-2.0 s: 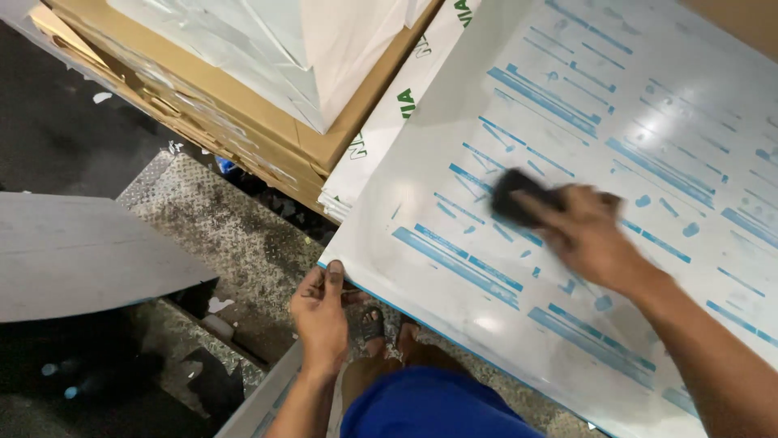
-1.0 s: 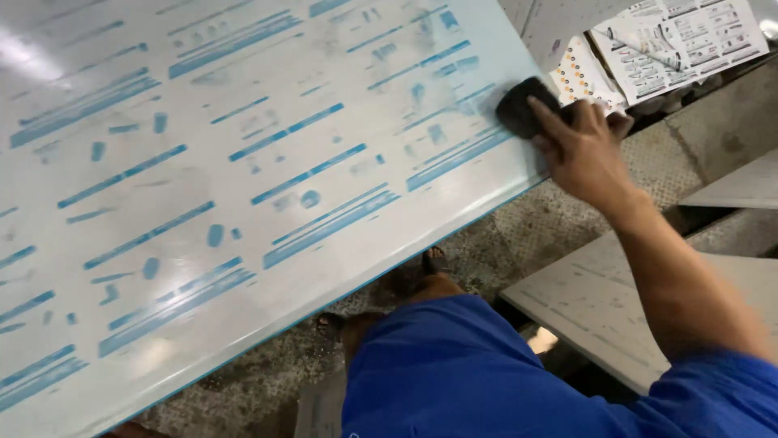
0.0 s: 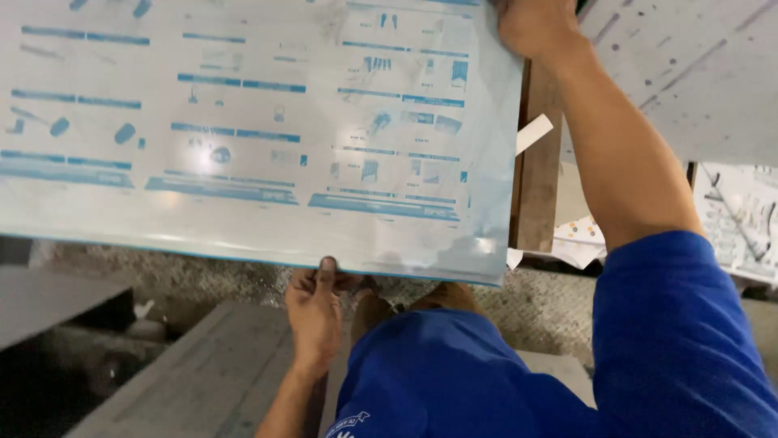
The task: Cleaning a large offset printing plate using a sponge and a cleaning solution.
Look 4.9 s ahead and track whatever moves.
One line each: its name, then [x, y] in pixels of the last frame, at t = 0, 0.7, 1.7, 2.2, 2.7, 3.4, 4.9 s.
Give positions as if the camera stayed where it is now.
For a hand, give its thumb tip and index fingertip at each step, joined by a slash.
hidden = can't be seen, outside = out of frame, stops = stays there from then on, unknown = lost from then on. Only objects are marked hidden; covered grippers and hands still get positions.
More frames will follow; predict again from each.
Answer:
large offset printing plate with blue print: [255, 122] [327, 169] [337, 153] [298, 119] [291, 113] [270, 97] [278, 106]
black sponge: [479, 94] [455, 33] [427, 16] [414, 8] [327, 55] hidden outside
left hand: [329, 262]/[340, 263] [326, 254]/[331, 251] [325, 254]/[328, 256] [323, 263]/[329, 261] [328, 263]/[334, 261] [321, 265]/[325, 264] [308, 272]/[311, 273]

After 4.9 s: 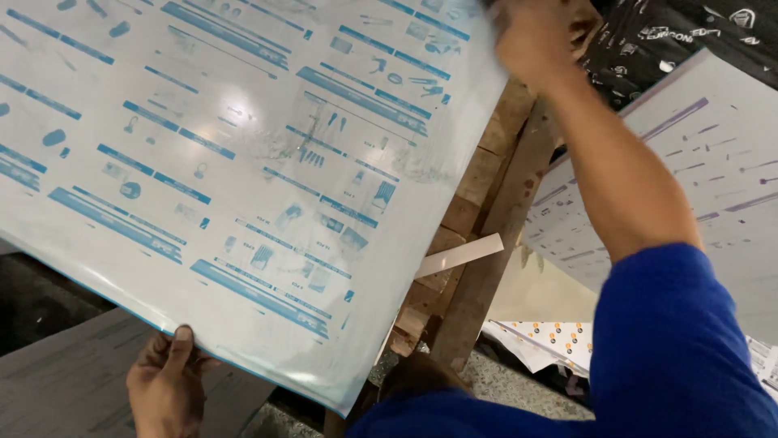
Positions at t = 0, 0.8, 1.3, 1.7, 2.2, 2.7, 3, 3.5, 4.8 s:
large offset printing plate with blue print: [225, 158] [245, 176] [225, 161] [238, 162] [281, 211] [275, 228] [268, 210] [232, 159] [235, 163]
black sponge: [491, 10] [300, 89] [321, 159] [338, 216] [360, 288] [314, 349] [433, 50] [303, 149] [381, 123]
left hand: [182, 330]/[190, 330] [190, 332]/[201, 337] [187, 324]/[196, 330] [174, 312]/[189, 313] [158, 327]/[182, 328] [166, 340]/[188, 334] [177, 338]/[198, 339] [178, 333]/[198, 331] [176, 329]/[196, 328]
right hand: [506, 48]/[492, 28] [340, 120]/[312, 94] unknown

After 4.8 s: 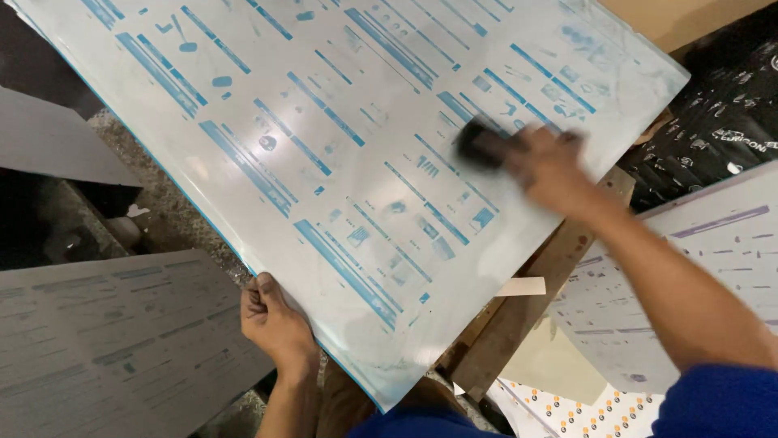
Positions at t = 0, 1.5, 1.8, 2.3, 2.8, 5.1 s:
large offset printing plate with blue print: [353, 146] [371, 144] [384, 111] [360, 123] [358, 162] [365, 127]
black sponge: [484, 144] outside [300, 160] [325, 195] [472, 103] hidden
left hand: [264, 276]/[276, 281] [274, 272]/[289, 276] [270, 273]/[284, 284] [261, 269]/[277, 276] [257, 270]/[273, 280] [21, 23]/[9, 9]
right hand: [524, 170]/[484, 146] [506, 27]/outside [343, 147]/[303, 134] [360, 180]/[340, 152] [493, 146]/[480, 119] unknown

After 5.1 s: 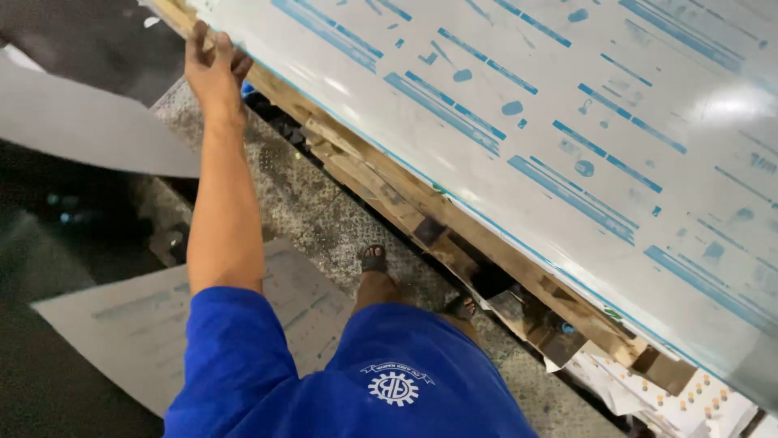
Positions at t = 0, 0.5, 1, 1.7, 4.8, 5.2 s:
large offset printing plate with blue print: [571, 128] [506, 124] [460, 106] [331, 12] [400, 13] outside
black sponge: hidden outside [721, 346] outside [621, 140] outside
left hand: [224, 40]/[207, 26] [237, 20]/outside [203, 43]/[199, 42] [200, 24]/outside [196, 28]/outside [198, 28]/outside

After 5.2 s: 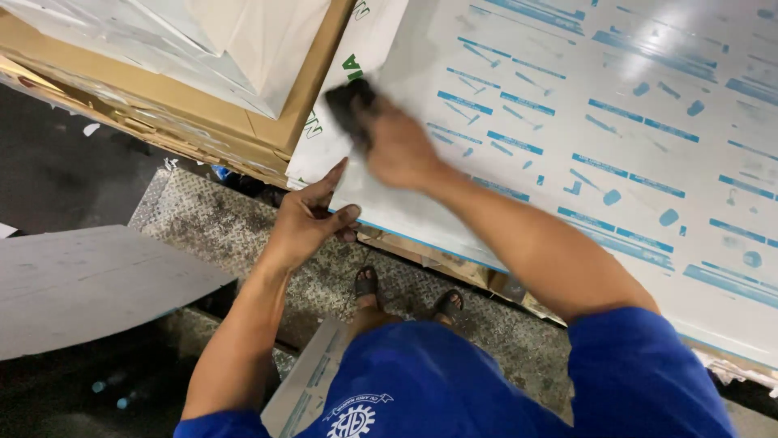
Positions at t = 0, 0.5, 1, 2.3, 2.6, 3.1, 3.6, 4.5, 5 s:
large offset printing plate with blue print: [596, 140] [610, 144] [599, 117] [618, 145] [613, 84] [677, 116] [627, 110] [658, 122] [647, 118]
black sponge: [351, 107] [402, 56] [451, 5] outside outside outside outside hidden hidden
left hand: [356, 211]/[346, 166] [344, 229]/[333, 175] [349, 231]/[337, 175] [373, 95]/[372, 77] [374, 92]/[379, 71] [370, 67]/[380, 40] [383, 65]/[388, 34] [380, 48]/[389, 30] [391, 51]/[391, 34]

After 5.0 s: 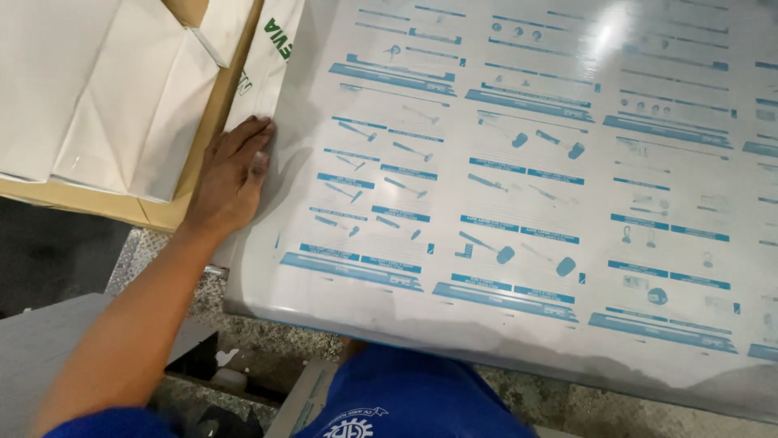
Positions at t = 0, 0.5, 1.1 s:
large offset printing plate with blue print: [535, 176] [537, 178] [517, 160]
black sponge: hidden outside [265, 46]
left hand: [264, 154]/[271, 130] [257, 136]/[265, 128] [260, 148]/[266, 122]

